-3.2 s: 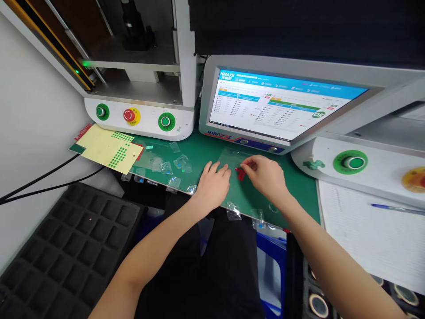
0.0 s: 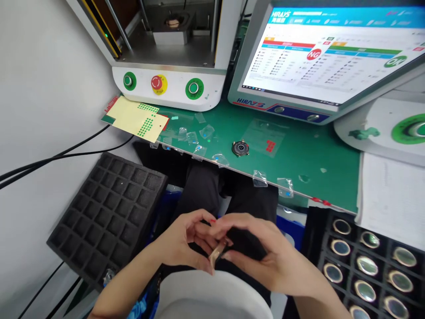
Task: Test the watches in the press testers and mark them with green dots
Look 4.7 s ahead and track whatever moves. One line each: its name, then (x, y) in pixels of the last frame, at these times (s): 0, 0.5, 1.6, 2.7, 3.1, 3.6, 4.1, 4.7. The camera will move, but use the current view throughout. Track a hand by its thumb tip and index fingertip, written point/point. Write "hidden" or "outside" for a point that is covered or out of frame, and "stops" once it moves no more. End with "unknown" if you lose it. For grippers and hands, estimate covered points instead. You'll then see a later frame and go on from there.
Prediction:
rose-gold watch case: (218, 252) (226, 236) (226, 225) (210, 210) (217, 218) (227, 223) (238, 224) (252, 226)
small red sticker: (212, 222) hidden (235, 247) (227, 228) (224, 222) (233, 228) (245, 235) hidden
left hand: (220, 293)/(222, 232) (236, 259)/(236, 219) (236, 254)/(236, 220) (213, 203)/(217, 215) (224, 225)/(235, 229) (235, 243)/(252, 233) (244, 237)/(257, 239) (244, 211)/(255, 243)
right hand: (228, 246)/(219, 225) (237, 251)/(242, 256) (237, 243)/(241, 251) (268, 226)/(271, 231) (234, 223)/(227, 210) (239, 230)/(235, 228) (254, 235)/(245, 224) (239, 252)/(273, 223)

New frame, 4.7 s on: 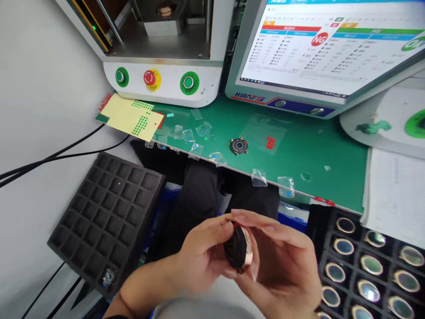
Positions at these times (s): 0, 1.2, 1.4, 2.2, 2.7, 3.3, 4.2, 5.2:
rose-gold watch case: (239, 248) (406, 243) outside (343, 215) (299, 134) (277, 132) (279, 124) (279, 120)
rose-gold watch case: (238, 145) (235, 138) (236, 139) (238, 139) (264, 118) (262, 127) (255, 117) (254, 115)
left hand: (237, 219)/(249, 254) (232, 137)/(246, 134) (231, 139)/(245, 136) (229, 145)/(244, 138) (282, 105)/(277, 115) (275, 117)/(269, 122) (265, 115)/(261, 113) unknown

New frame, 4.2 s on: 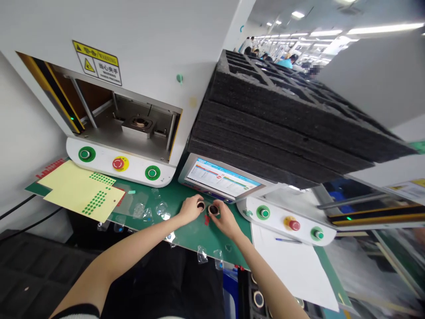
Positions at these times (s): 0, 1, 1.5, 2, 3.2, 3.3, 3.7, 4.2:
rose-gold watch case: (201, 205) (200, 202) (200, 202) (200, 202) (141, 147) (132, 128) (140, 122) (143, 124)
rose-gold watch case: (141, 123) (144, 134) (146, 141) (173, 207) (174, 213) stops
rose-gold watch case: hidden hidden hidden (296, 175) (243, 235) stops
right hand: (208, 211)/(209, 203) (288, 232)/(285, 230) (306, 175)/(306, 178) (307, 166)/(308, 171) (211, 212)/(209, 206) (210, 212)/(208, 205) (212, 211)/(214, 206) (210, 210)/(210, 203)

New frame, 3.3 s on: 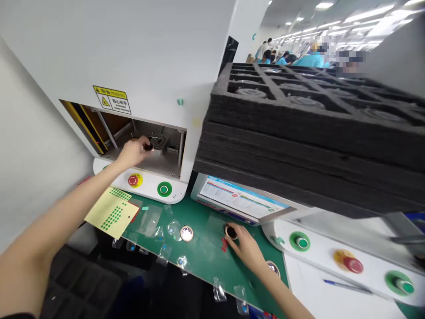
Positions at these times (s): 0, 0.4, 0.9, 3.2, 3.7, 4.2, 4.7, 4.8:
rose-gold watch case: (231, 232) (233, 231) (229, 227) (366, 205) (361, 207) (357, 209) stops
rose-gold watch case: (147, 146) (156, 139) (159, 140) (154, 138) stops
rose-gold watch case: (187, 234) (187, 234) (187, 234) (187, 234) (189, 230) (190, 229) (228, 309) outside
small red sticker: hidden hidden hidden hidden hidden hidden (239, 310) outside
left hand: (152, 151)/(150, 146) (158, 140)/(155, 139) (160, 135)/(157, 136) (171, 139)/(166, 135) (191, 242)/(193, 234) (196, 237)/(196, 227) (236, 316)/(239, 309) outside
right hand: (229, 235)/(227, 226) (231, 234)/(234, 228) (229, 232)/(229, 223) (349, 204)/(351, 205) (227, 217)/(232, 217) (225, 215)/(230, 215) outside outside

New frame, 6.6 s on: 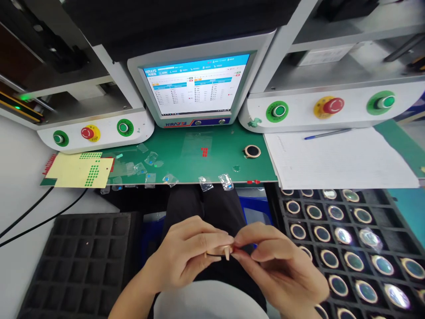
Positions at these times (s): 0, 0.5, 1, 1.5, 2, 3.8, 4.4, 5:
rose-gold watch case: (220, 251) (204, 216) (193, 196) (198, 195) (196, 197) hidden hidden hidden
rose-gold watch case: (252, 152) (252, 152) (252, 152) (252, 152) (252, 152) (252, 152) (252, 152) (245, 145)
small red sticker: (233, 249) (223, 239) (229, 205) hidden hidden hidden hidden hidden
left hand: (218, 257)/(238, 243) (200, 218)/(213, 206) (196, 190)/(194, 195) (202, 190)/(203, 193) (202, 191)/(203, 194) unknown
right hand: (239, 253)/(252, 266) (234, 236)/(237, 247) (226, 185)/(227, 196) (225, 180)/(225, 192) (230, 180)/(225, 192) unknown

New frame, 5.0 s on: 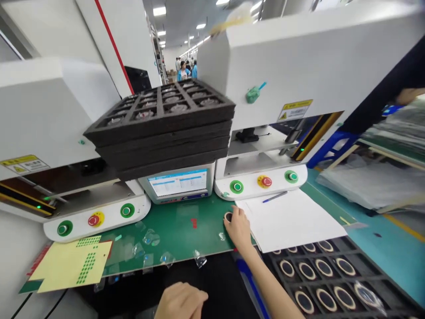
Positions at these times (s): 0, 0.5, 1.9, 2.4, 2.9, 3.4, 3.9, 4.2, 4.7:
rose-gold watch case: (228, 217) (214, 274) outside outside outside outside (223, 316) (219, 308) (215, 297)
small red sticker: hidden (208, 250) (251, 309) (240, 302) (230, 295) (236, 296) (232, 303) (227, 296) (219, 286)
left hand: (196, 295)/(213, 303) (204, 273)/(219, 281) outside/(225, 314) outside/(224, 309) outside/(227, 317) outside/(224, 307) (219, 317)/(221, 300) (215, 305)/(216, 294) (212, 296)/(212, 287)
right hand: (226, 215)/(228, 207) (215, 281)/(221, 252) outside unknown

